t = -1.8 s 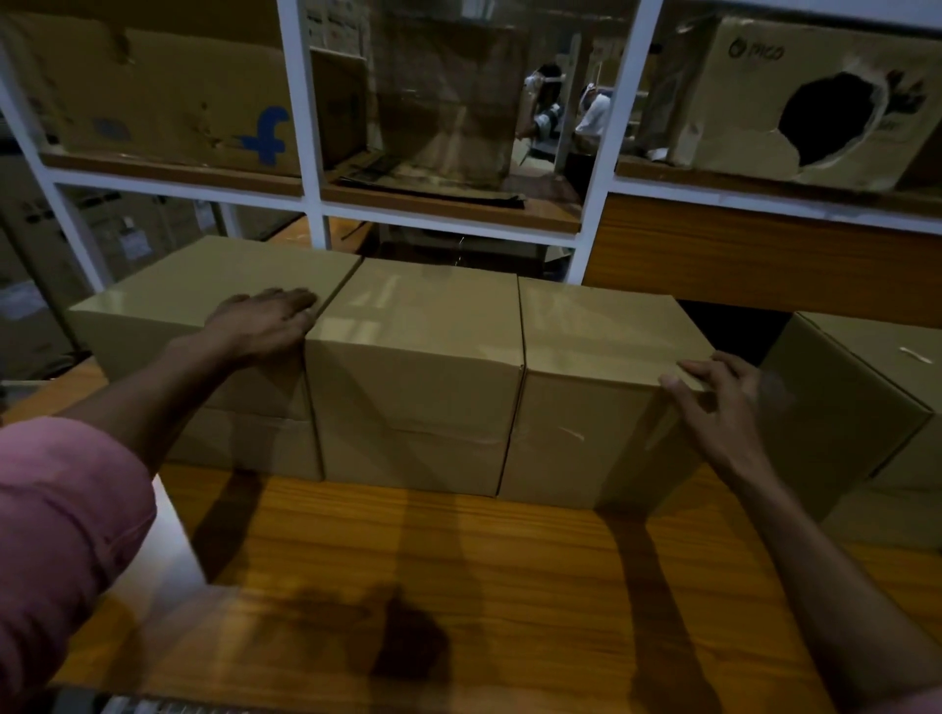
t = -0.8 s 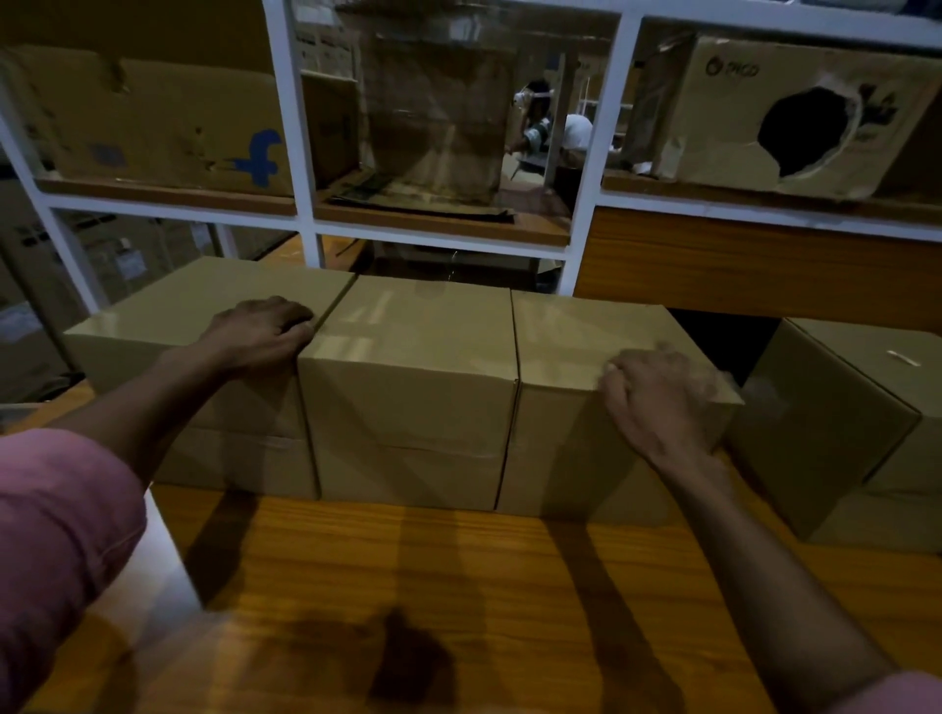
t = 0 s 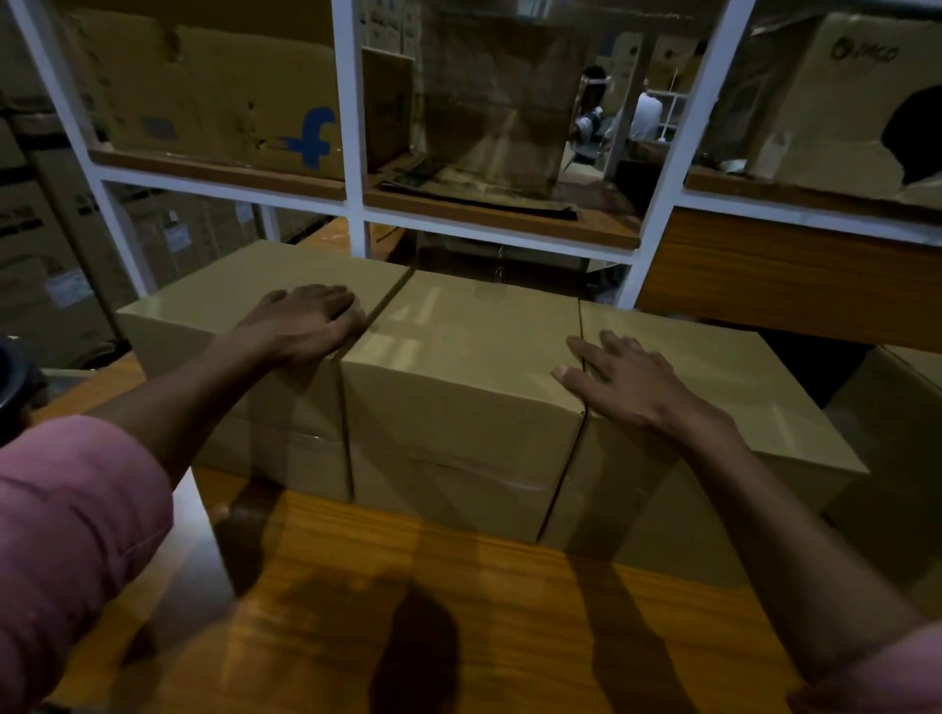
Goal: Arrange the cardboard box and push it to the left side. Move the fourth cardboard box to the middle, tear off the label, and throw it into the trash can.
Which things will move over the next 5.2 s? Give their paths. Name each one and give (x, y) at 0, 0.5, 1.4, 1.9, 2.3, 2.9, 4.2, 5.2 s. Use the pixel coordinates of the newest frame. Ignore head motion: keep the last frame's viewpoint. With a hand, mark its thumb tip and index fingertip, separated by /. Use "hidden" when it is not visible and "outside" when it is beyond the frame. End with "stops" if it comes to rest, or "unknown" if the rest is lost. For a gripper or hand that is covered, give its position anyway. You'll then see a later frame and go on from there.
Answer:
plain brown cardboard box: (692, 446) (697, 442) (687, 440) (696, 440) (716, 436) stops
left hand: (363, 310)/(354, 300) (370, 318)/(355, 292) (375, 321)/(363, 298) (387, 305)/(375, 319) (699, 410)/(693, 345) outside outside outside
right hand: (562, 369)/(573, 337) (567, 372)/(571, 338) (566, 354)/(575, 330) (592, 328)/(591, 333) (702, 387)/(703, 354) outside outside outside

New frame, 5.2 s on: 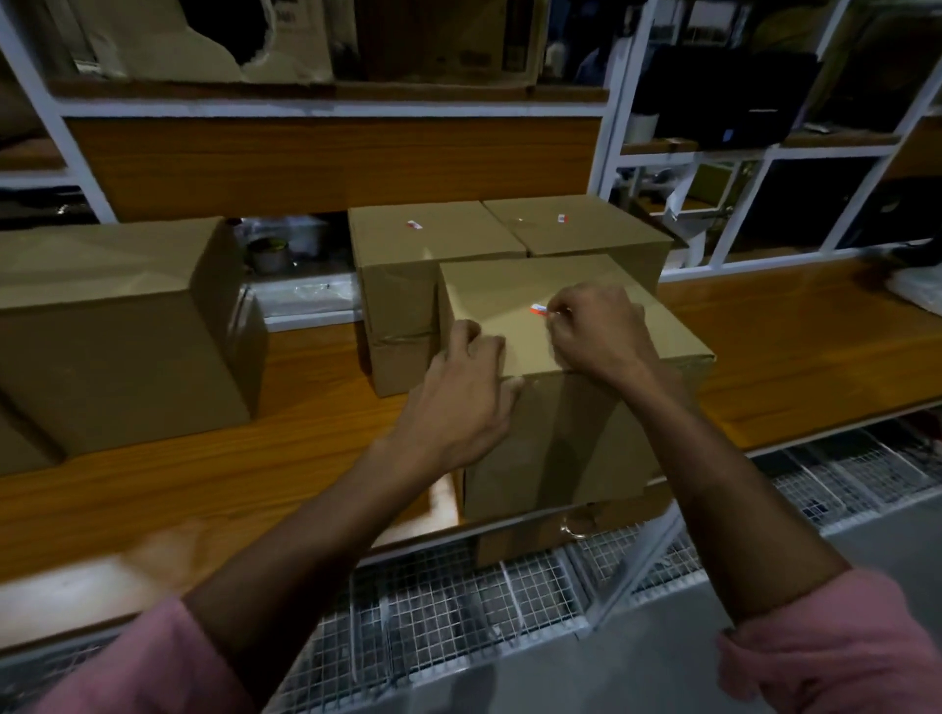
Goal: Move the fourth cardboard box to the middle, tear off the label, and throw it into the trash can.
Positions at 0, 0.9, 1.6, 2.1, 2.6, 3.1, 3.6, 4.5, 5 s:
brown cardboard box with stapled edge: (567, 386) (309, 437) outside outside outside outside outside outside outside
small orange and white label: (540, 311) (273, 358) outside outside outside stops
left hand: (520, 375)/(503, 341) (220, 391)/(219, 379) outside outside outside outside outside outside outside
right hand: (548, 310)/(545, 307) (310, 352)/(323, 363) outside outside outside outside outside outside outside

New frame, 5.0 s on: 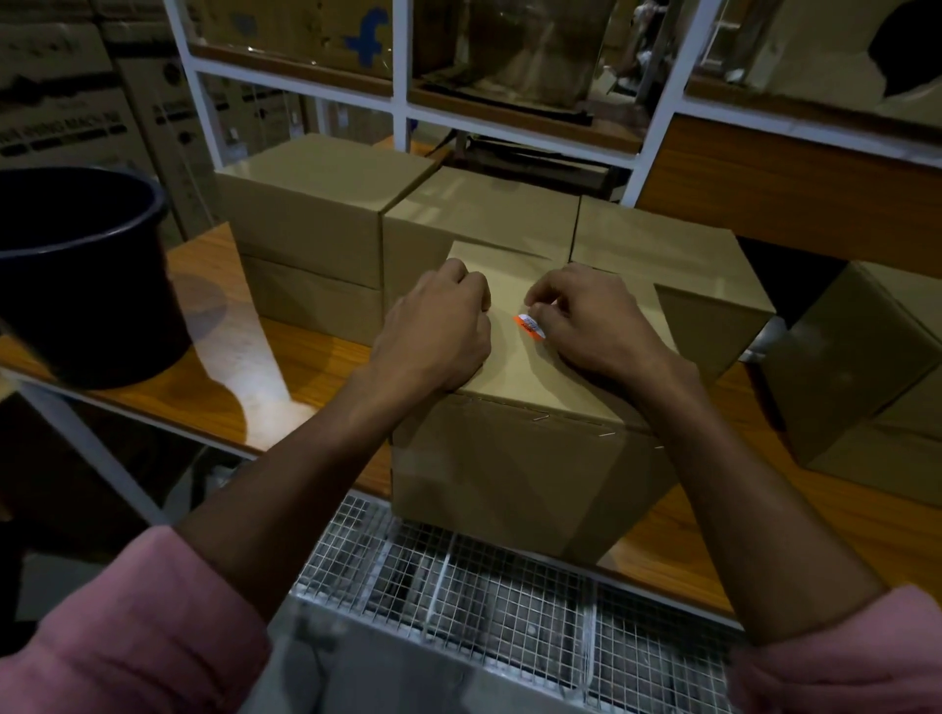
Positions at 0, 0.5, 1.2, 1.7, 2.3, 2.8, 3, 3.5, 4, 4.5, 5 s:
right hand: (533, 303)/(524, 303) (527, 305)/(522, 304) (518, 314)/(522, 313) (528, 316)/(511, 313) (530, 320)/(512, 315) (529, 319)/(507, 307) (539, 317)/(522, 319) (555, 317)/(512, 313) (546, 316)/(515, 317) (540, 319)/(512, 315) (549, 304)/(521, 298)

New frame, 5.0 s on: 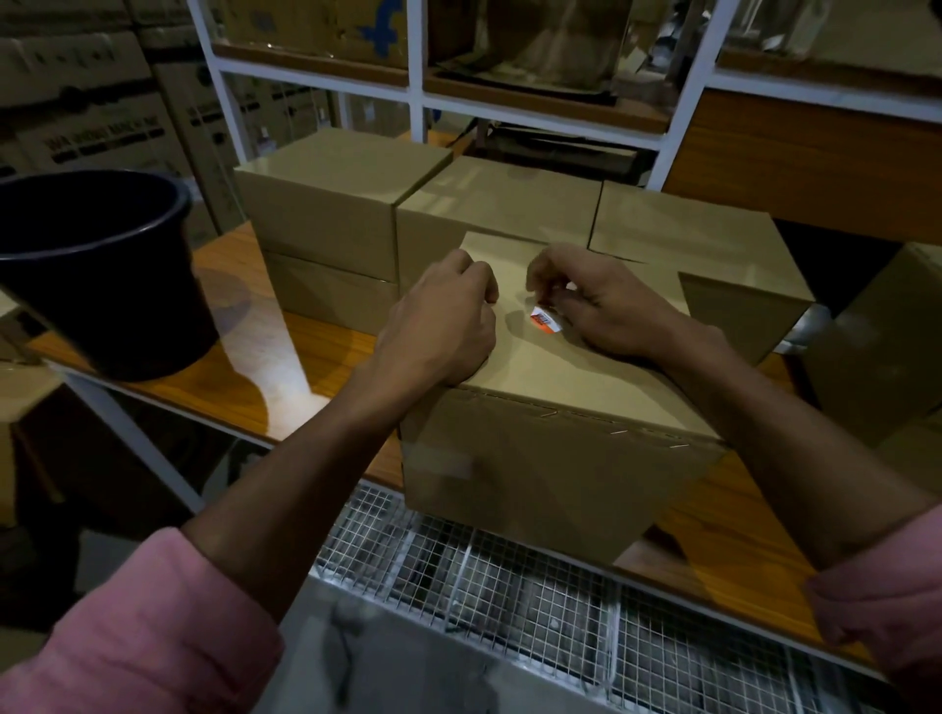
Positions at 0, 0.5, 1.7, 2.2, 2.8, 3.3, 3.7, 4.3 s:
brown cardboard box with stapled edge: (551, 400) (550, 402) (548, 405) (551, 404) (483, 337) stops
small orange and white label: (545, 319) (547, 323) (548, 320) (526, 255) (118, 173) (49, 188) (58, 237) (37, 225)
left hand: (486, 294)/(494, 287) (484, 292)/(492, 288) (484, 293)/(492, 286) (453, 266)/(474, 264) (47, 134)/(55, 156) (31, 181)/(21, 195) (65, 222)/(26, 234) (4, 196)/(16, 225)
right hand: (561, 296)/(531, 290) (547, 313)/(530, 306) (544, 300)/(537, 304) (530, 234)/(528, 234) (124, 151)/(128, 153) (58, 174)/(61, 175) (104, 180)/(106, 170) (19, 227)/(31, 218)

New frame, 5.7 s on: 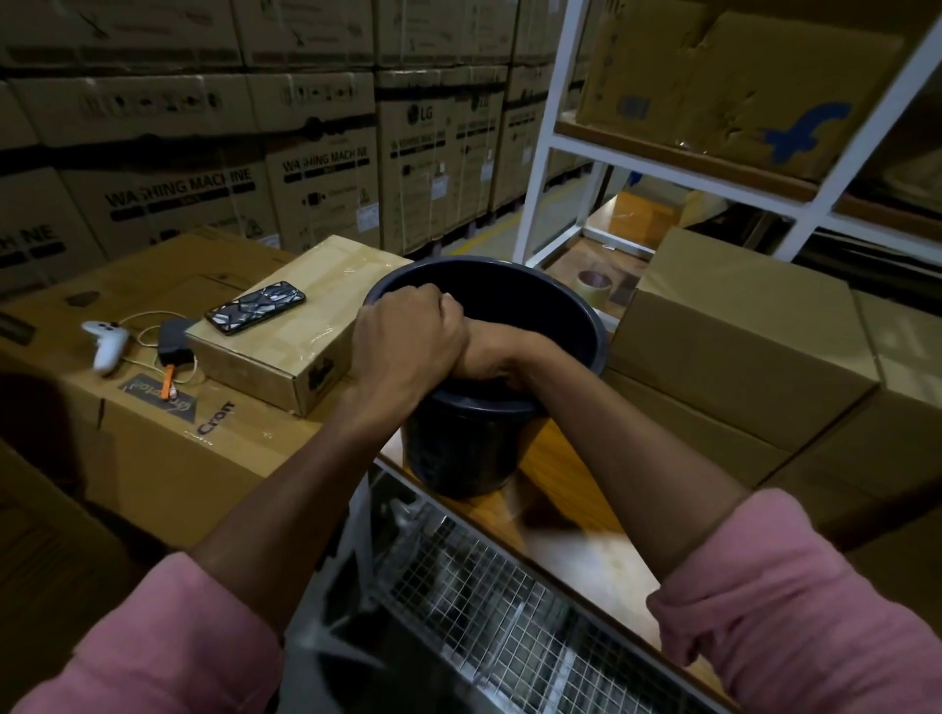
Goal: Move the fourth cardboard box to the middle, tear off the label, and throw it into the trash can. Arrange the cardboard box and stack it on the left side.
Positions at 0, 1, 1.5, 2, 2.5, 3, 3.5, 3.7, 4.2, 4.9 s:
left hand: (442, 286)/(434, 313) (465, 317)/(454, 309) (641, 301)/(634, 276) outside outside outside outside outside outside outside
right hand: (421, 366)/(413, 357) (471, 334)/(473, 329) (642, 311)/(632, 288) outside outside outside outside outside unknown

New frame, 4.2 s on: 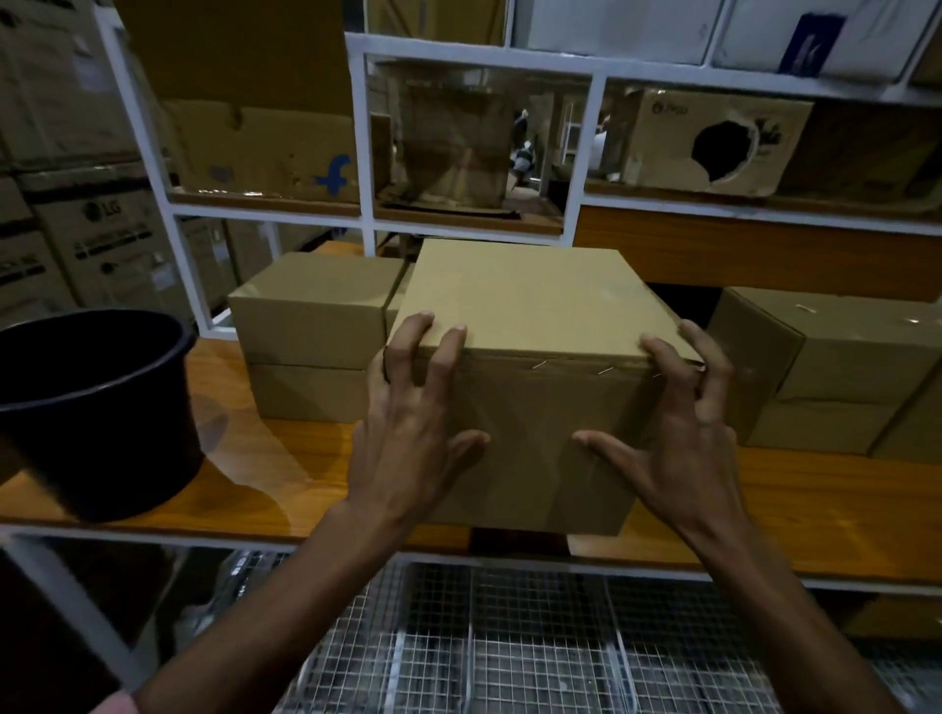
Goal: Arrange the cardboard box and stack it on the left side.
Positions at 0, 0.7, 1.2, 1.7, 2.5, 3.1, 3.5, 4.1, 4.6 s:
brown cardboard box with stapled edge: (537, 383) (385, 284) (381, 290) (366, 299) (321, 220) (303, 171) (309, 200) (335, 228) (342, 224)
left hand: (486, 440)/(460, 330) (287, 286)/(222, 134) (278, 310)/(210, 164) (246, 345)/(164, 189) (185, 261)/(84, 57) (210, 178)/(144, 16) (224, 196)/(182, 75) (254, 208)/(225, 111) (260, 204)/(235, 113)
right hand: (579, 435)/(641, 337) (370, 264)/(422, 139) (367, 294)/(417, 177) (334, 326)/(398, 202) (315, 236)/(344, 73) (305, 163)/(334, 42) (300, 184)/(324, 88) (310, 195)/(331, 115) (316, 194)/(336, 115)

